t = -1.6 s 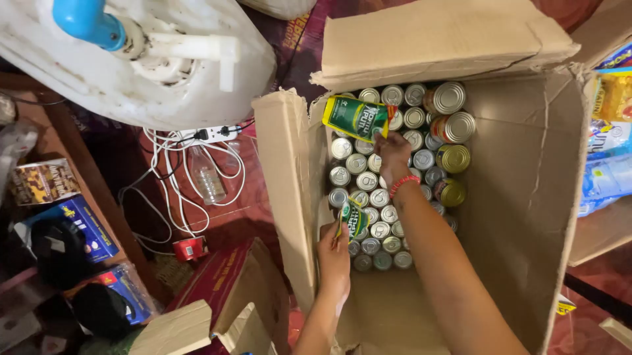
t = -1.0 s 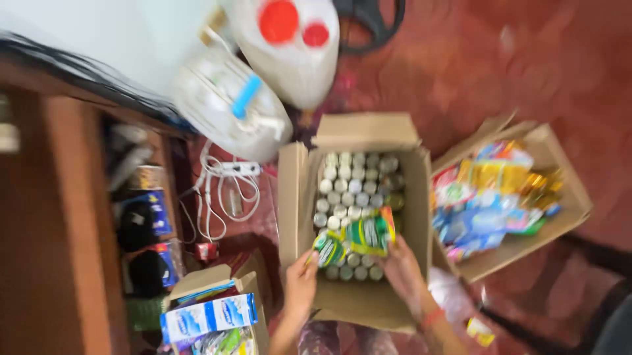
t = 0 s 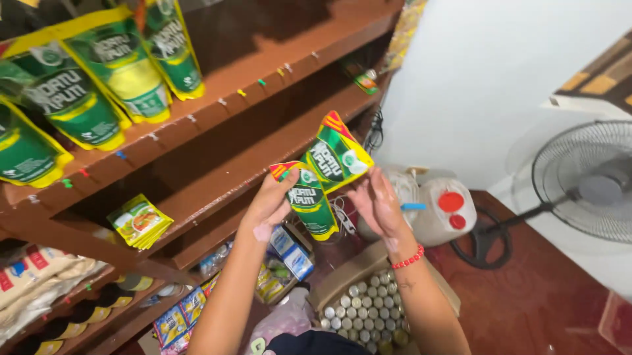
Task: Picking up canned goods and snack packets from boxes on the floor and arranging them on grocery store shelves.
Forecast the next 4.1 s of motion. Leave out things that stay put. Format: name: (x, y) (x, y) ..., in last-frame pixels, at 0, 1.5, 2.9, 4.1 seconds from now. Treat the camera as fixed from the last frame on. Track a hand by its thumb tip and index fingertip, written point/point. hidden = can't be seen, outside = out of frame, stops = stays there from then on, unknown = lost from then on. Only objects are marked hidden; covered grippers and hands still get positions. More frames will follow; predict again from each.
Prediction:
green Datu Puti pouch: (308, 200) (187, 124) (218, 18) hidden
left hand: (297, 169)/(307, 165) (155, 95)/(154, 82) (214, 98)/(219, 89) (372, 186)/(380, 185)
right hand: (376, 168)/(351, 154) (198, 30)/(189, 23) (220, 35)/(217, 21) (403, 218)/(401, 213)

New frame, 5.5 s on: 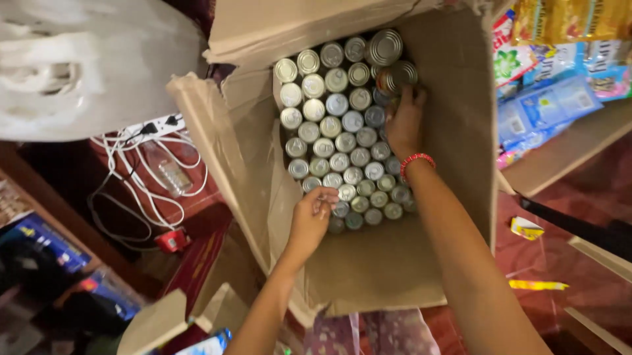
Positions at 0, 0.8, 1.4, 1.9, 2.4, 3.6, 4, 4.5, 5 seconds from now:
short red and yellow can: (398, 78) (332, 171) (325, 171) (313, 236) hidden hidden hidden hidden outside
short red and yellow can: (384, 47) (384, 47) (389, 51) (385, 174) hidden hidden hidden hidden outside
left hand: (326, 203)/(336, 194) (315, 154)/(325, 142) (301, 160)/(309, 156) (278, 222)/(292, 213) unknown
right hand: (390, 100)/(404, 80) (345, 150)/(343, 146) (380, 70)/(390, 53) (406, 179)/(377, 134) unknown

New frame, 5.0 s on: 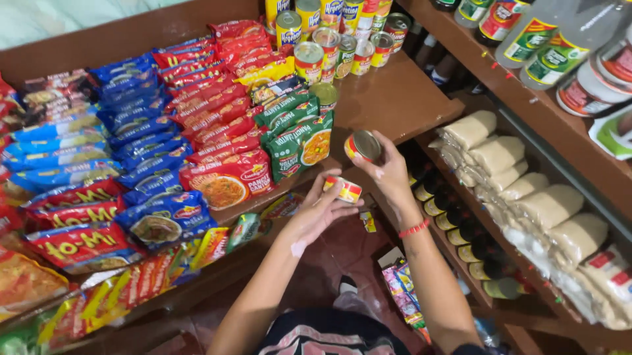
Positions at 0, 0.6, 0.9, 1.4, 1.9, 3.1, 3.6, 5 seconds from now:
short red and yellow can: (343, 190) (362, 151) (369, 134) (344, 114) (342, 113) (337, 114) (340, 120) hidden
short red and yellow can: (362, 147) (338, 130) (338, 130) (338, 130) (338, 130) (338, 130) (338, 130) hidden
left hand: (336, 182)/(341, 171) (367, 161)/(350, 143) (374, 146)/(352, 120) (360, 166)/(333, 138) (363, 166)/(329, 137) (357, 168)/(333, 135) (379, 212)/(391, 198) outside
right hand: (356, 157)/(372, 131) (355, 136)/(352, 109) (375, 150)/(364, 132) (347, 131)/(342, 114) (343, 133)/(340, 116) (348, 135)/(344, 109) (408, 199)/(407, 188) outside

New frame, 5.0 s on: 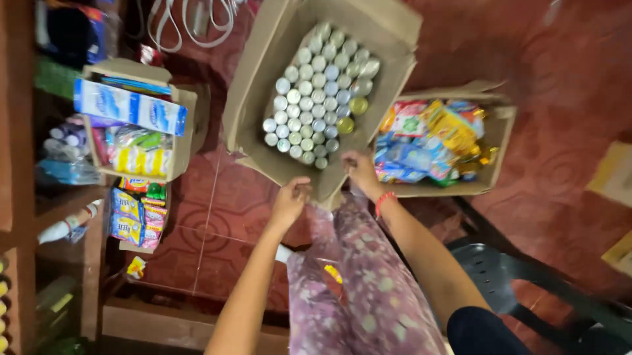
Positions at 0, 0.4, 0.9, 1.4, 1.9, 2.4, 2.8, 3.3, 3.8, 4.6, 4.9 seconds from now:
short red and yellow can: (362, 87) (362, 87) (367, 86) (304, 110) (311, 108) (299, 108) (242, 238) outside outside outside outside
short red and yellow can: (368, 67) (368, 67) (368, 67) (368, 67) (380, 73) (335, 82) (281, 234) outside outside outside outside
left hand: (304, 193)/(307, 183) (299, 159)/(302, 153) (299, 135)/(302, 130) (310, 119)/(301, 109) (321, 123)/(304, 104) (312, 127)/(298, 106) (276, 242)/(250, 191) outside outside outside outside
right hand: (346, 167)/(342, 158) (346, 110)/(351, 94) (356, 109)/(355, 96) (335, 102)/(329, 90) (371, 82)/(371, 74) (332, 101)/(342, 78) (293, 234)/(294, 172) outside outside outside outside

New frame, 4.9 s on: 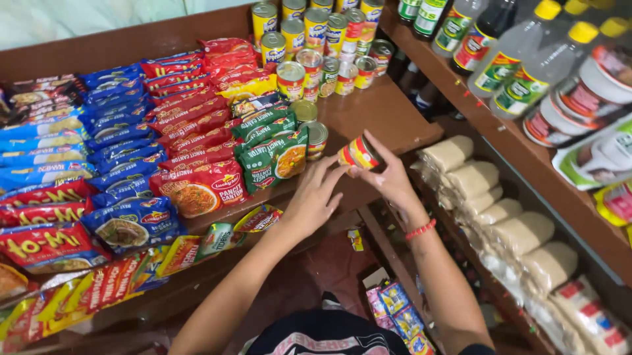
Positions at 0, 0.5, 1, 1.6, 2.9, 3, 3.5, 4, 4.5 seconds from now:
short red and yellow can: (314, 136) (317, 132) (317, 129) (321, 131) (324, 77) stops
short red and yellow can: (314, 151) (322, 147) hidden hidden (324, 92) stops
short red and yellow can: (350, 158) (343, 136) (328, 118) (321, 114) stops
short red and yellow can: (362, 152) (350, 122) (333, 102) (322, 102) stops
left hand: (341, 198)/(346, 165) (325, 156)/(330, 141) (322, 145)/(321, 144) (326, 138)/(332, 131) (331, 157)/(335, 144) (330, 156)/(335, 144) (333, 154)/(334, 137) (335, 161)/(342, 150) (358, 239)/(371, 238)
right hand: (352, 172)/(364, 134) (348, 146)/(347, 109) (335, 120)/(338, 99) (327, 140)/(331, 117) (317, 98)/(331, 73) (318, 99)/(331, 73) (322, 110)/(338, 71) (348, 140)/(366, 110) (382, 241)/(382, 230)

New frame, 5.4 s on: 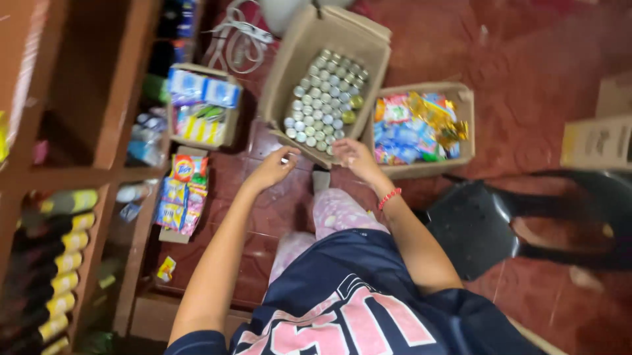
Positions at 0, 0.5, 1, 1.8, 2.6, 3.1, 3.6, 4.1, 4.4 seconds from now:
gold-lidded can with red, white and dark label: (349, 116) (349, 116) (349, 116) (327, 113) (304, 107) (311, 87) (307, 50) (303, 56) (289, 72)
gold-lidded can with yellow and blue label: (355, 102) (355, 102) (355, 102) (355, 102) (357, 101) (340, 79) (332, 36) (316, 29) (301, 50)
left hand: (297, 162)/(300, 153) (300, 125)/(303, 122) (292, 105)/(298, 103) (307, 93)/(310, 94) (305, 86)/(308, 90) (311, 63)/(316, 68) (303, 11)/(311, 16) (290, 19)/(301, 14) (263, 51)/(262, 31)
right hand: (337, 154)/(334, 145) (341, 133)/(339, 127) (332, 120)/(338, 114) (321, 109)/(325, 100) (349, 106)/(353, 92) (336, 78)/(350, 72) (329, 35)/(343, 13) (322, 43)/(318, 2) (314, 68)/(291, 19)

